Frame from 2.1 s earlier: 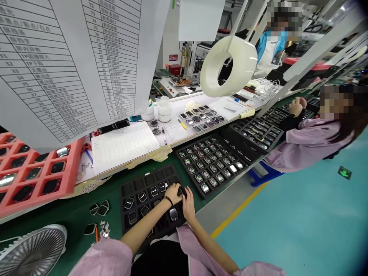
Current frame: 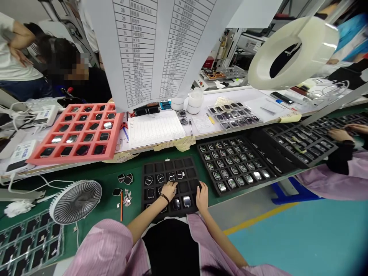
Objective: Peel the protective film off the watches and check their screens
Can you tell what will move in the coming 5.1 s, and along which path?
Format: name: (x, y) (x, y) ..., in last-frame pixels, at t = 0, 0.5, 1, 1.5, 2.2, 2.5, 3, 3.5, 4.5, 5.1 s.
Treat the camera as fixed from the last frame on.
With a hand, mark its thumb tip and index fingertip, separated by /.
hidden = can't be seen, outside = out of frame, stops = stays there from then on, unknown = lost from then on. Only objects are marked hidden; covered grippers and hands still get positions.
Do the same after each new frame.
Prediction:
stack of smartwatches: (173, 189) (174, 191) (159, 200) (162, 199) (158, 194) (156, 195) (156, 198) (154, 203) (160, 195) (156, 200)
left hand: (172, 192)/(177, 185) (173, 197)/(174, 185) (148, 200)/(149, 193) (127, 202)/(124, 201) (147, 196)/(149, 196) (146, 197)/(149, 198) (148, 198)/(150, 197) (142, 199)/(141, 201) (128, 201)/(126, 199) (150, 208)/(152, 210)
right hand: (199, 187)/(199, 181) (175, 192)/(174, 185) (158, 196)/(157, 193) (162, 192)/(157, 192) (159, 186)/(154, 187) (158, 187)/(152, 186) (156, 193)/(152, 189) (154, 197)/(152, 193) (161, 188)/(157, 188) (155, 192)/(150, 196)

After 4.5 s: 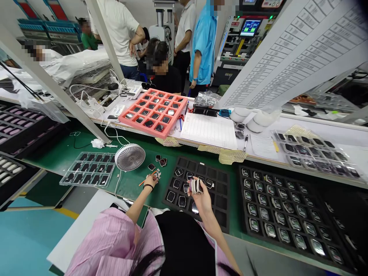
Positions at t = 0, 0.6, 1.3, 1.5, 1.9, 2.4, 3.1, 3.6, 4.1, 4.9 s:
stack of smartwatches: (195, 186) (193, 188) (187, 204) (187, 203) (192, 196) (193, 191) (198, 181) (199, 182) (198, 182) (202, 183)
left hand: (159, 176)/(157, 174) (187, 190)/(186, 193) (186, 208)/(181, 197) (184, 207)/(180, 195) (161, 175)/(160, 174) (164, 172)/(162, 170) (191, 175)/(191, 175) (192, 175)/(189, 175) (193, 175)/(190, 176) (195, 182)/(200, 174)
right hand: (199, 180)/(194, 178) (195, 180)/(188, 181) (187, 194)/(183, 199) (186, 194)/(181, 198) (192, 189)/(187, 189) (197, 184)/(191, 182) (202, 180)/(201, 172) (203, 180)/(202, 173) stops

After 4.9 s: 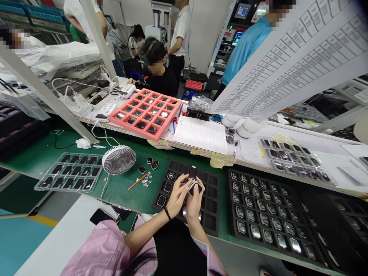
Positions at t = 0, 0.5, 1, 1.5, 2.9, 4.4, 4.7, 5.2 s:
stack of smartwatches: (194, 188) (182, 190) (182, 192) (184, 188) (195, 195) (185, 207) (182, 213) (190, 196)
left hand: (187, 187)/(192, 179) (161, 183)/(163, 180) (148, 182)/(147, 182) (174, 182)/(176, 183) (183, 190)/(182, 191) (187, 203)/(187, 205) (186, 210)/(186, 202) (185, 204)/(194, 192)
right hand: (196, 186)/(197, 178) (182, 186)/(182, 183) (184, 187)/(182, 184) (187, 185)/(184, 180) (198, 188)/(192, 188) (186, 194)/(180, 202) (183, 200)/(177, 211) (186, 195)/(190, 185)

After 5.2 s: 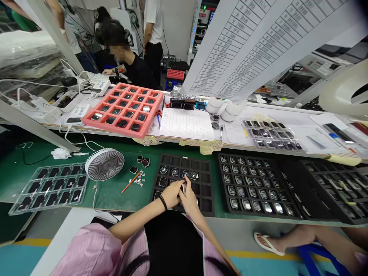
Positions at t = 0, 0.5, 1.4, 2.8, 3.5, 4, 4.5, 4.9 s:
stack of smartwatches: (183, 188) (183, 193) (189, 195) (189, 198) (191, 199) (191, 198) (199, 190) (201, 189)
left hand: (180, 196)/(187, 183) (186, 201)/(188, 186) (165, 172)/(167, 168) (174, 177)/(183, 170) (166, 177)/(174, 169) (170, 183)/(178, 175) (185, 186)/(191, 181) (199, 198)/(203, 183)
right hand: (179, 187)/(183, 177) (182, 194)/(180, 188) (187, 194)/(186, 193) (188, 196)/(186, 193) (189, 198)/(187, 194) (190, 197)/(189, 194) (197, 190)/(195, 187) (200, 190)/(198, 187)

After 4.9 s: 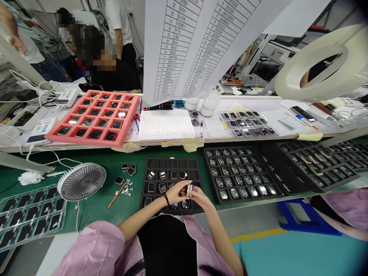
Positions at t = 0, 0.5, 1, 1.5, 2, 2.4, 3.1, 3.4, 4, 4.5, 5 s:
stack of smartwatches with yellow tab: hidden hidden hidden hidden (161, 184) (152, 188) (151, 188) (152, 188) (149, 200) (155, 199) (163, 195)
left hand: (188, 198)/(190, 183) (186, 190)/(188, 180) (192, 183)/(196, 177) (166, 191)/(172, 187) (163, 192)/(166, 183) (150, 191)/(156, 184) (148, 191)/(156, 183) (151, 192)/(157, 181) (147, 204)/(154, 197) (153, 204)/(159, 197) (166, 198)/(166, 192)
right hand: (187, 191)/(185, 188) (196, 180)/(194, 180) (195, 189)/(192, 183) (182, 194)/(180, 185) (183, 198)/(181, 188) (184, 198)/(182, 188) (187, 199)/(183, 193) (186, 199)/(183, 191) (185, 195)/(184, 187) (186, 195)/(184, 187) (186, 191)/(184, 185)

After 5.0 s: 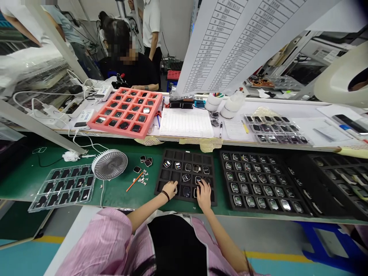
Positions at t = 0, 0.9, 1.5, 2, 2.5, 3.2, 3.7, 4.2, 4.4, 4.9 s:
stack of smartwatches with yellow tab: (174, 189) (172, 188) (171, 186) (172, 188) (173, 188) (177, 196) (178, 204) (178, 199) (180, 198) (178, 199)
left hand: (177, 192)/(177, 186) (154, 187)/(153, 183) (146, 185)/(144, 183) (147, 182)/(146, 179) (161, 195)/(168, 192) (168, 202)/(172, 205) (173, 209)/(171, 207) (160, 188)/(158, 186) (141, 182)/(139, 180) (142, 183)/(140, 181)
right hand: (197, 188)/(196, 182) (172, 182)/(169, 179) (172, 180)/(167, 180) (173, 181)/(168, 181) (173, 180)/(166, 179) (174, 189)/(169, 190) (175, 196)/(171, 199) (176, 192)/(171, 190) (179, 191)/(174, 187) (176, 191)/(171, 189)

